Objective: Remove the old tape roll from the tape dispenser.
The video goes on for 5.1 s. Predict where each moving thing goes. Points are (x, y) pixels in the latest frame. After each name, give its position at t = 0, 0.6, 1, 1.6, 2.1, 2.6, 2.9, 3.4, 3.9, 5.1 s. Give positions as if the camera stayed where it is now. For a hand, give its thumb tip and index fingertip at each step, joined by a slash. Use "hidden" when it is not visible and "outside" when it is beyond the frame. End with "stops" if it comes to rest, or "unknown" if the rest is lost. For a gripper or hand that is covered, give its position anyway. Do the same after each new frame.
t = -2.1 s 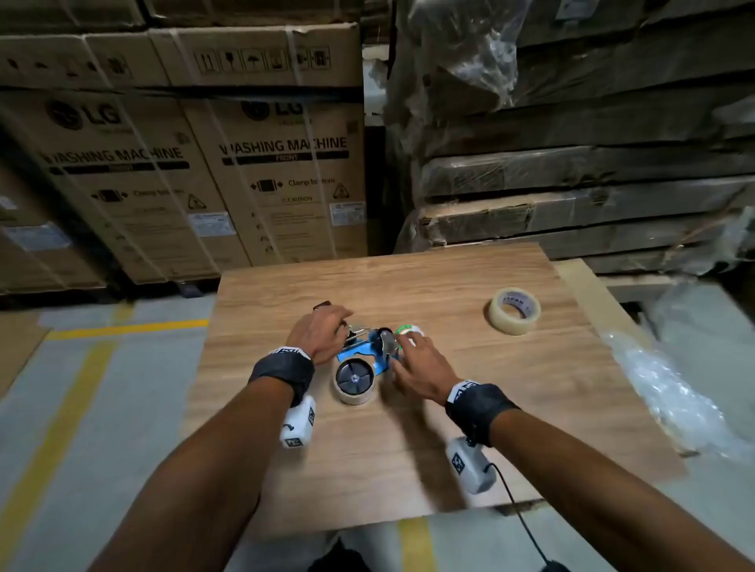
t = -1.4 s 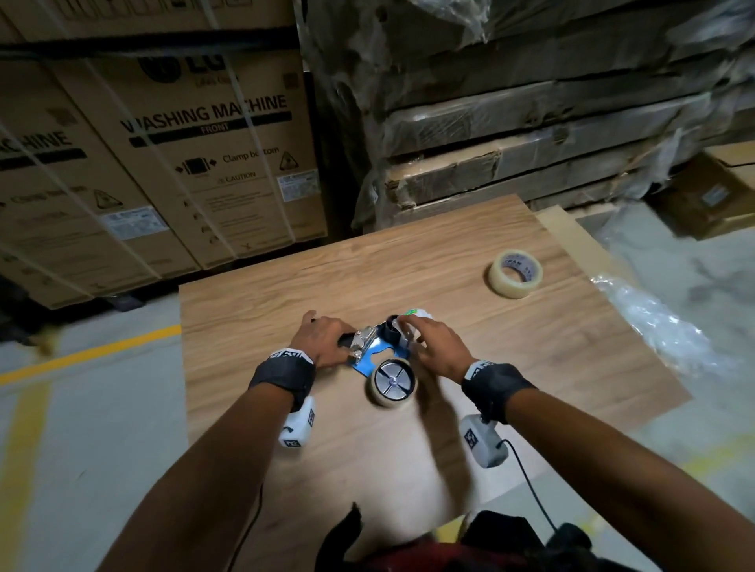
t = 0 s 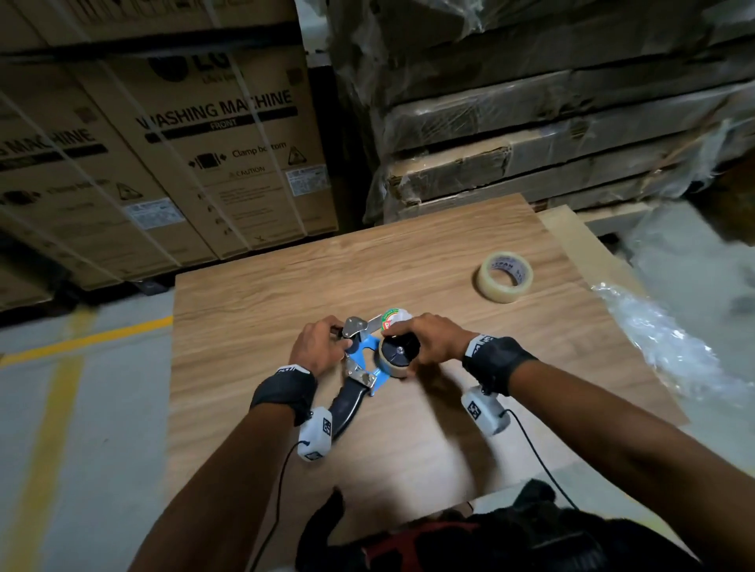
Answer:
blue tape dispenser with black handle: (363, 368) (376, 370) (387, 378) (393, 382) (400, 380) (399, 384) (402, 382) (398, 382) (399, 383) (410, 377)
nearly empty brown tape roll: (399, 351) (399, 341) (403, 343) (406, 345) (405, 341) (406, 342) (406, 343) (405, 343) (405, 343) (405, 334)
left hand: (348, 346)/(344, 333) (357, 361)/(341, 350) (365, 345)/(340, 348) (390, 337)/(385, 324) (390, 333)/(383, 326) (390, 334)/(385, 328) (394, 333)/(385, 328) (394, 337)/(384, 332) (395, 337)/(386, 332) (392, 354)/(387, 322)
right hand: (410, 372)/(385, 331) (407, 363)/(391, 319) (412, 358)/(397, 323) (418, 341)/(406, 335) (405, 335)/(407, 334) (416, 337)/(401, 335) (413, 337)/(405, 330) (414, 337)/(400, 330) (401, 345)/(394, 321) (399, 359)/(391, 323)

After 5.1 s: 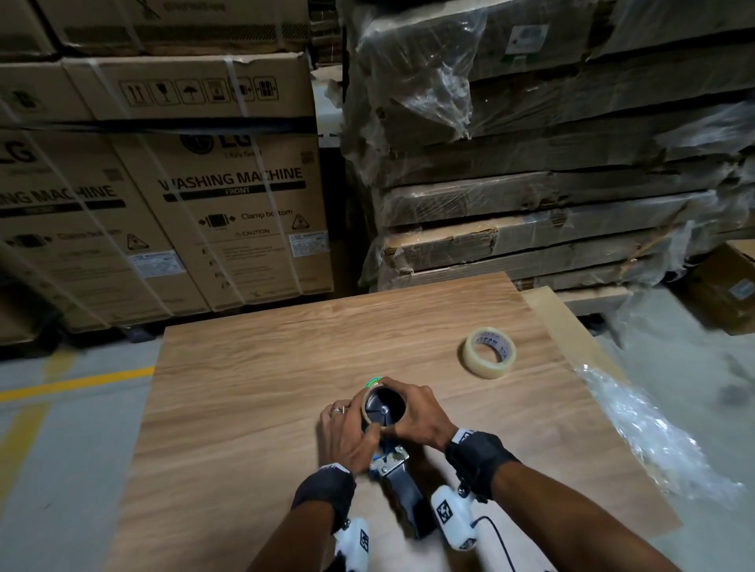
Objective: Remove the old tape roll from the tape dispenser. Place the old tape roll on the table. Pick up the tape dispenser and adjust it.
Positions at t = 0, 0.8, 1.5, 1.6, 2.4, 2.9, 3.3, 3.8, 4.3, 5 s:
blue tape dispenser with black handle: (388, 454) (397, 447) (399, 444) (399, 446) (399, 442) (401, 443) (402, 442) (399, 443) (395, 445) (384, 433)
nearly empty brown tape roll: (385, 407) (391, 396) (396, 392) (398, 388) (533, 407) (589, 421) stops
left hand: (372, 427)/(370, 392) (380, 433)/(375, 386) (387, 431)/(379, 388) (389, 430)/(380, 388) (401, 427)/(382, 399) (403, 426)/(383, 397) (404, 424)/(383, 396) (374, 408)/(370, 392) (335, 430)/(340, 414) (327, 437)/(333, 423)
right hand: (378, 433)/(373, 393) (389, 425)/(386, 393) (394, 421)/(388, 377) (395, 406)/(396, 366) (527, 426)/(543, 388) (575, 435)/(610, 410) (561, 425)/(590, 406) (453, 435)/(465, 424) (398, 475)/(403, 487) (384, 472)/(389, 474)

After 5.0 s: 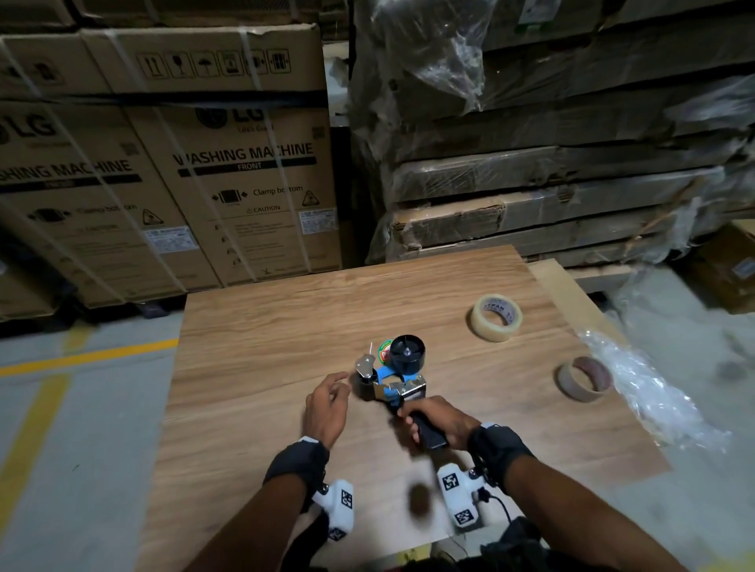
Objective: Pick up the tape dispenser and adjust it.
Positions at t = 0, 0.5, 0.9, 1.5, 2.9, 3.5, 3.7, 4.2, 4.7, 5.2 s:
blue tape dispenser with black handle: (400, 384) (417, 295) (431, 274) (440, 275) (440, 295) (439, 299) (435, 307) (410, 350) (411, 364) (428, 365)
left hand: (347, 389)/(351, 377) (354, 298)/(367, 307) (383, 261)/(393, 284) (409, 274)/(405, 286) (411, 294)/(405, 311) (414, 306)/(412, 323) (384, 307)/(392, 325) (352, 336)/(362, 344) (360, 354)/(370, 360) (395, 339)/(403, 344)
right hand: (400, 419)/(405, 420) (405, 322)/(407, 321) (410, 300)/(415, 301) (417, 305)/(425, 309) (419, 321)/(420, 321) (421, 326)/(420, 325) (421, 335)/(421, 338) (398, 377)/(401, 378) (400, 398)/(400, 402) (457, 354)/(467, 368)

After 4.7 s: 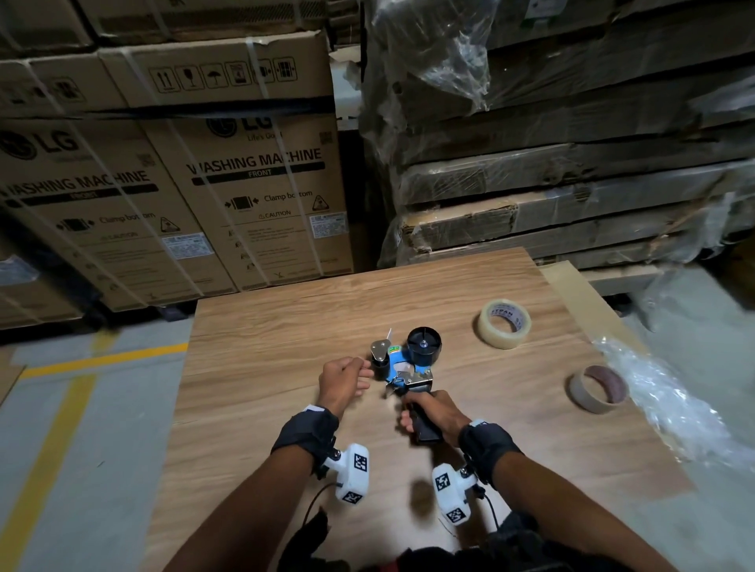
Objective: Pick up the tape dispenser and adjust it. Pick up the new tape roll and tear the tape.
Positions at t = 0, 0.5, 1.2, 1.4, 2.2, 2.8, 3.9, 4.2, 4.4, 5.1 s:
full clear tape roll: (503, 323) (503, 323) (497, 321) (477, 320) (450, 327) (438, 324) (442, 331) (436, 336) (439, 332) (439, 326)
left hand: (360, 362)/(370, 368) (396, 347)/(404, 352) (456, 329)/(460, 332) (457, 306)/(443, 308) (443, 326)/(433, 300) (425, 308)/(428, 292) (427, 301)/(434, 317) (426, 309)/(433, 319) (434, 326)/(431, 301) (437, 333)/(429, 291)
right hand: (402, 407)/(401, 410) (461, 362)/(471, 377) (488, 333)/(489, 333) (473, 331)/(464, 323) (449, 309)/(435, 324) (439, 308)/(428, 316) (444, 310)/(441, 294) (441, 316)/(439, 302) (448, 308)/(444, 297) (447, 306)/(443, 290)

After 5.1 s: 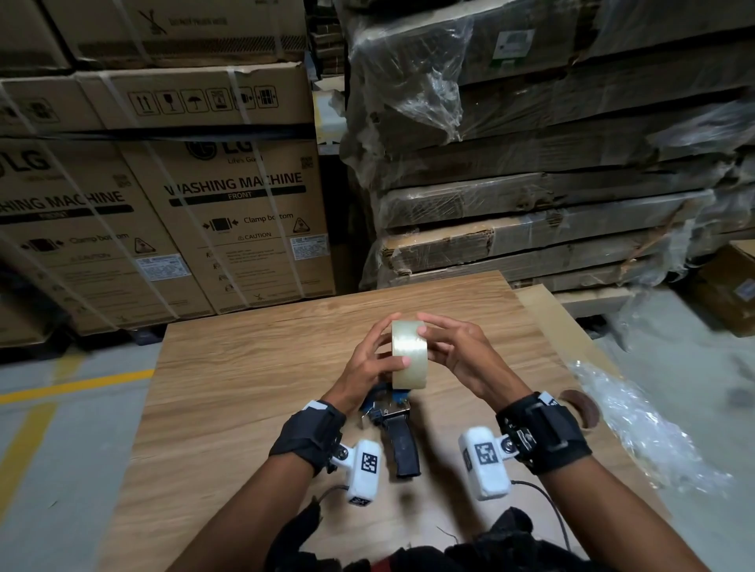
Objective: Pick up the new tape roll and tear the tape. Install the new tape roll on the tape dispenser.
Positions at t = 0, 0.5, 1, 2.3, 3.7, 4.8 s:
full clear tape roll: (408, 354) (401, 369) (403, 373) (400, 370) (398, 340) (401, 364)
left hand: (408, 359)/(401, 316) (386, 328)/(405, 353) (395, 335)/(409, 353) (382, 328)/(393, 342) (361, 348)/(368, 350) (390, 374)/(380, 344)
right hand: (419, 332)/(415, 316) (404, 353)/(401, 328) (400, 346)/(402, 346) (401, 376)/(403, 348) (400, 363)/(397, 313) (408, 382)/(410, 345)

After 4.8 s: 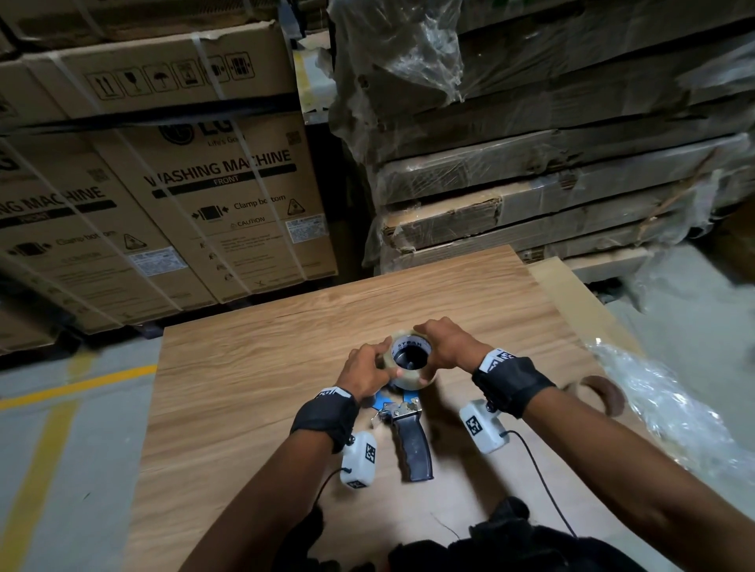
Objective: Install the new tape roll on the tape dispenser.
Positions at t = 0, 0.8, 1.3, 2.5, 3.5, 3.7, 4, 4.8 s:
left hand: (398, 372)/(386, 338) (407, 376)/(391, 350) (405, 382)/(388, 354) (406, 382)/(391, 349) (404, 381)/(391, 349) (384, 391)/(382, 370) (390, 394)/(381, 381) (402, 393)/(389, 386)
right hand: (417, 380)/(418, 338) (415, 390)/(416, 351) (414, 390)/(415, 351) (417, 383)/(416, 353) (414, 391)/(414, 352) (411, 390)/(418, 342) (419, 395)/(417, 388) (387, 435)/(415, 436)

